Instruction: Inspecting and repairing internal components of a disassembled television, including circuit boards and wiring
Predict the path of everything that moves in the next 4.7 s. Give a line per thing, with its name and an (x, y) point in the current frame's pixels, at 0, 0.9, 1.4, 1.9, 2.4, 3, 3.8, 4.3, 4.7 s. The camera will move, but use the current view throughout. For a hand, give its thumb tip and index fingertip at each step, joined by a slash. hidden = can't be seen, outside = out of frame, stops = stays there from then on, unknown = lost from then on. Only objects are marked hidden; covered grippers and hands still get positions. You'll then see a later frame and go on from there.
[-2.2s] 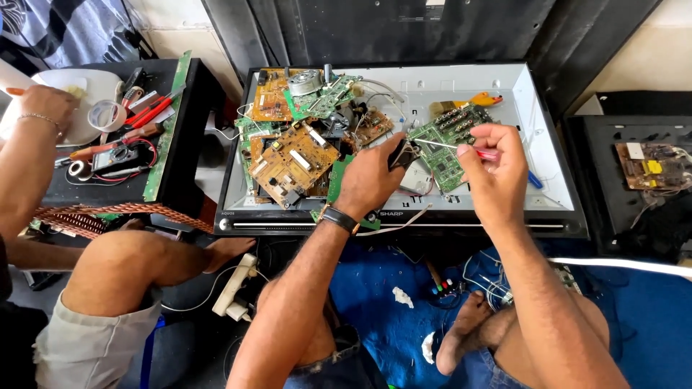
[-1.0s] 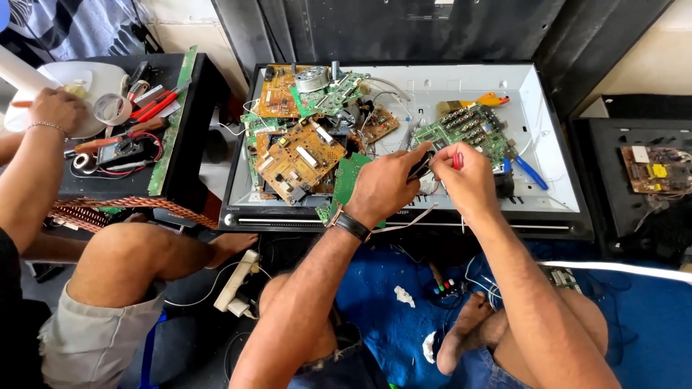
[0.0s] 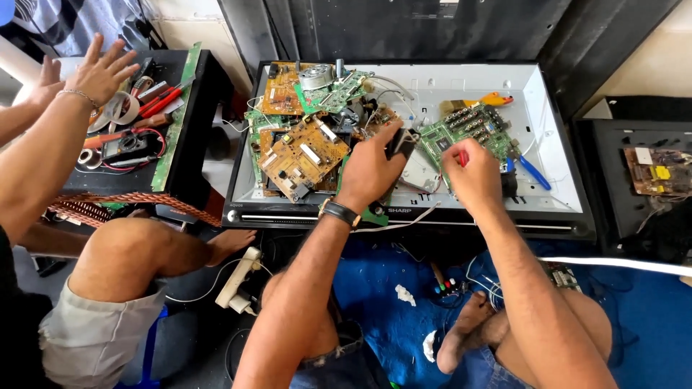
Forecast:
red-handled screwdriver: (464, 164) (499, 148) (462, 164) (455, 165) (432, 182) (425, 189) (432, 193) stops
oblong TV speaker: (396, 160) (399, 153) (398, 153) (396, 155) (385, 155) (383, 165) (391, 172) stops
black plastic speaker bracket: (389, 164) (388, 157) (387, 159) (385, 162) (375, 158) (376, 167) (383, 173) stops
left hand: (396, 157)/(399, 122) (395, 145)/(388, 119) (395, 145)/(388, 130) (396, 143)/(388, 131) (391, 134)/(384, 126) (388, 142)/(391, 147) (397, 147)/(400, 156) (396, 146)/(401, 158) (401, 141)/(400, 152)
right hand: (442, 160)/(445, 161) (492, 143)/(492, 129) (477, 149)/(471, 140) (464, 152)/(460, 142) (427, 172)/(437, 166) (418, 184)/(426, 182) (427, 181)/(426, 183) (428, 194)/(426, 177) (423, 190)/(421, 177)

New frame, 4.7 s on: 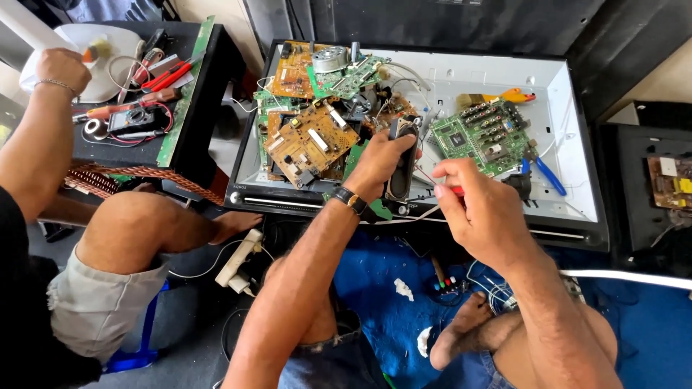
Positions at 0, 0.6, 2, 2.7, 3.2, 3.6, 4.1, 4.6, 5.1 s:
red-handled screwdriver: (443, 192) (439, 190) (447, 188) (448, 185) (446, 186) (449, 190) (449, 188) (449, 185) (453, 179)
oblong TV speaker: (403, 161) (399, 158) (399, 154) (399, 153) (398, 151) stops
black plastic speaker bracket: (395, 162) (391, 160) (390, 155) (391, 154) (389, 152) stops
left hand: (418, 133)/(415, 145) (414, 132)/(406, 139) (408, 129)/(407, 135) (408, 128)/(406, 132) (407, 125)/(405, 131) (405, 123)/(404, 130) stops
right hand: (439, 187)/(438, 174) (440, 186)/(438, 168) (458, 176)/(448, 170) (458, 177)/(454, 173) (450, 182)/(450, 165) (455, 183)/(452, 168) (448, 176)/(449, 167) (449, 188)/(452, 160) (455, 178)/(462, 154)

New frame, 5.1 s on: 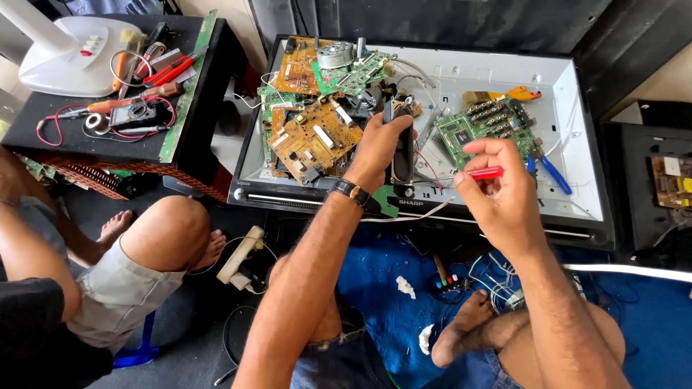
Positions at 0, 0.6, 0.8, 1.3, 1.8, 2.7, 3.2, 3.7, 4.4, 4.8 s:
red-handled screwdriver: (457, 177) (459, 172) (461, 171) (479, 189) (451, 192) (450, 165) (467, 158) (481, 171) (466, 172) (465, 174)
oblong TV speaker: (402, 144) (404, 143) (403, 143) (405, 144) (414, 148) (403, 149) (401, 147) (405, 144) (416, 150) (416, 151)
black plastic speaker bracket: (393, 145) (394, 144) (394, 144) (395, 145) (405, 149) (392, 152) (390, 150) (393, 148) (407, 156) (405, 157)
left hand: (410, 117)/(407, 123) (410, 116)/(406, 122) (410, 115)/(406, 122) (411, 117)/(408, 124) (424, 119)/(416, 129) (394, 108)/(408, 127) (396, 105)/(406, 125) (391, 106)/(412, 120) (406, 113)/(418, 132) (405, 114)/(418, 132)
right hand: (460, 176)/(467, 152) (464, 170)/(471, 146) (467, 169)/(474, 146) (486, 173)/(491, 169) (427, 186)/(429, 197) (445, 166)/(443, 170) (455, 164)/(453, 152) (478, 162)/(481, 146) (466, 162)/(470, 150) (466, 165)/(470, 152)

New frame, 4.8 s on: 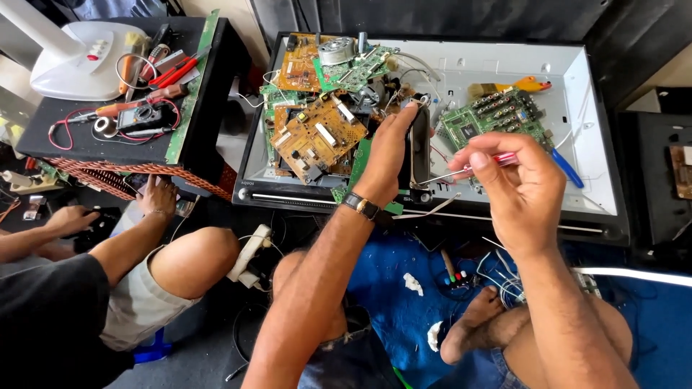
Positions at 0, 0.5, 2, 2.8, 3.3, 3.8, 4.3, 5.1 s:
red-handled screwdriver: (470, 169) (464, 174) (444, 165) (438, 177) (441, 173) (425, 184) (417, 183) (436, 179)
oblong TV speaker: (419, 145) (410, 142) (407, 135) (402, 135) (399, 132) (406, 126) (401, 122) (403, 128)
black plastic speaker bracket: (409, 151) (400, 147) (401, 138) (394, 137) (392, 134) (400, 127) (397, 123) (397, 129)
left hand: (408, 107)/(421, 125) (399, 102)/(405, 119) (409, 91)/(413, 112) (405, 94)/(408, 116) (402, 89)/(403, 110) (413, 88)/(419, 93) (412, 88)/(416, 93) (408, 87)/(412, 101)
right hand: (471, 159)/(475, 146) (460, 159)/(465, 163) (454, 151)/(447, 145) (433, 172)/(424, 173) (445, 165)/(445, 181) (427, 186)/(417, 187) (419, 190)/(413, 183) (431, 180)/(428, 169)

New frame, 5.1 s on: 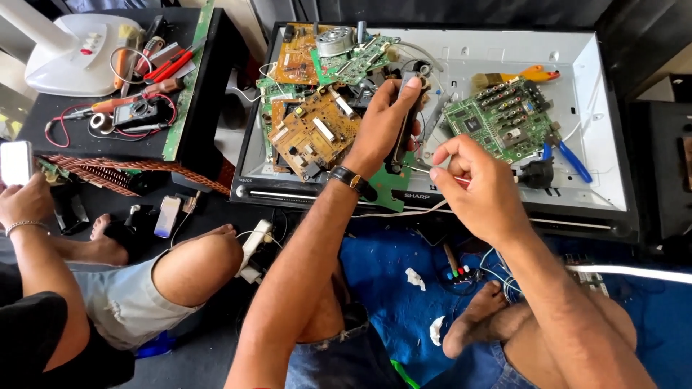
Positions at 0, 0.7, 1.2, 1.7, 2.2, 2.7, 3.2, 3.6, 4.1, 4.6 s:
red-handled screwdriver: (441, 175) (452, 164) (448, 168) (450, 161) (450, 159) (452, 159) (451, 160) (448, 154) (449, 157) (452, 159)
left hand: (413, 79)/(418, 93) (401, 75)/(407, 100) (402, 81)/(408, 103) (401, 80)/(406, 102) (397, 77)/(404, 101) stops
right hand: (436, 176)/(433, 164) (449, 148)/(457, 144) (443, 159)/(451, 141) (450, 155)/(456, 139) (460, 151)/(456, 141) (455, 158)/(466, 129) (457, 152)/(461, 133) (455, 153)/(459, 139) (462, 148)/(457, 141) (462, 149)/(461, 140)

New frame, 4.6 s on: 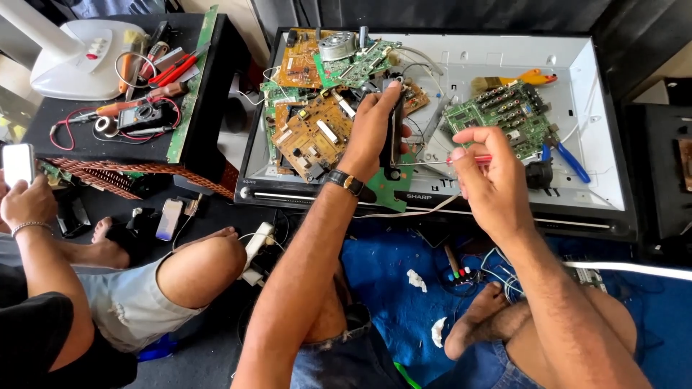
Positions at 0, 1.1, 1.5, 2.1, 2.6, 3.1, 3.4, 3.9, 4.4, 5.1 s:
red-handled screwdriver: (449, 161) (455, 158) (448, 173) (434, 171) (463, 141) (466, 143) (472, 163) (472, 157) (475, 158) (493, 150)
oblong TV speaker: (396, 125) (397, 124) (406, 129) (411, 135) (400, 132) (404, 132) (424, 135) (429, 137) (426, 140) (433, 134)
black plastic speaker bracket: (389, 129) (391, 128) (400, 132) (406, 138) (391, 135) (393, 135) (412, 138) (418, 139) (410, 139) (386, 137)
left hand: (394, 83)/(397, 102) (395, 81)/(396, 103) (404, 85)/(407, 105) (416, 93)/(411, 110) (393, 88)/(402, 105) (393, 91)/(411, 117) (412, 86)/(436, 111) (424, 94)/(427, 106) (417, 105)/(415, 104) (382, 89)/(398, 103)
right hand: (459, 151)/(457, 142) (460, 162)/(460, 147) (431, 164)/(429, 171) (413, 173)/(419, 171) (453, 146)/(458, 150) (454, 147)/(460, 154) (424, 166)/(441, 158) (426, 166)/(440, 151) (431, 172)/(441, 152) (451, 154)/(449, 145)

